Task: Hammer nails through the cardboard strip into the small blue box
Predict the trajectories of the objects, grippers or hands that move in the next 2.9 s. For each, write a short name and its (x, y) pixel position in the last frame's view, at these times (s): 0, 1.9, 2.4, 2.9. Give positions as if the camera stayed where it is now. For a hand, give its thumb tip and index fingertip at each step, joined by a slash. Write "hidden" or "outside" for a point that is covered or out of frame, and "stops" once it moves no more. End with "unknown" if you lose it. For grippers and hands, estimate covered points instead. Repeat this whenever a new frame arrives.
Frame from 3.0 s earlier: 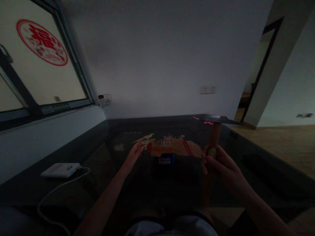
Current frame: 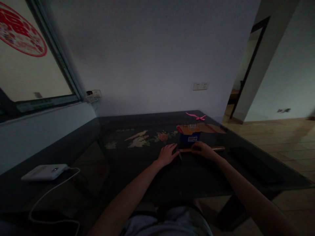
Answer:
right hand: (192, 152)/(191, 150) (144, 149)/(144, 141) stops

